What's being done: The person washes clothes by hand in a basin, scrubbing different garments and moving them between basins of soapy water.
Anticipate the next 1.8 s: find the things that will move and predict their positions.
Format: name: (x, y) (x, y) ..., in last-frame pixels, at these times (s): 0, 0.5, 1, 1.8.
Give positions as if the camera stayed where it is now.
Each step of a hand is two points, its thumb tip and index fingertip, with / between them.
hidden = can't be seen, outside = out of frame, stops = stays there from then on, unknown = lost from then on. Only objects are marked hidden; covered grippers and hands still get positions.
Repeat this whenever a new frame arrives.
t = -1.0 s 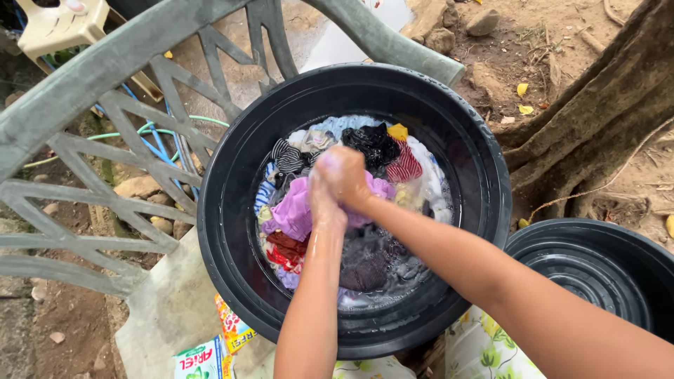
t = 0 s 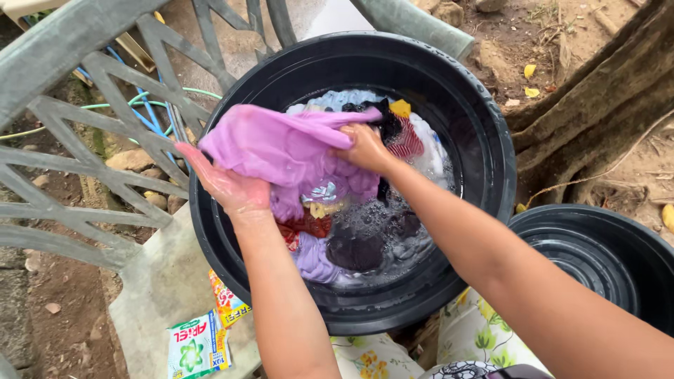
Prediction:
light purple garment: (290, 153) (327, 178) (338, 167) (317, 166)
left hand: (195, 141)/(229, 116) (333, 151)/(342, 151) (286, 135)/(314, 135) (268, 138)/(290, 135)
right hand: (328, 157)/(331, 137) (312, 160)/(319, 155) (333, 120)/(352, 126) (311, 160)/(308, 156)

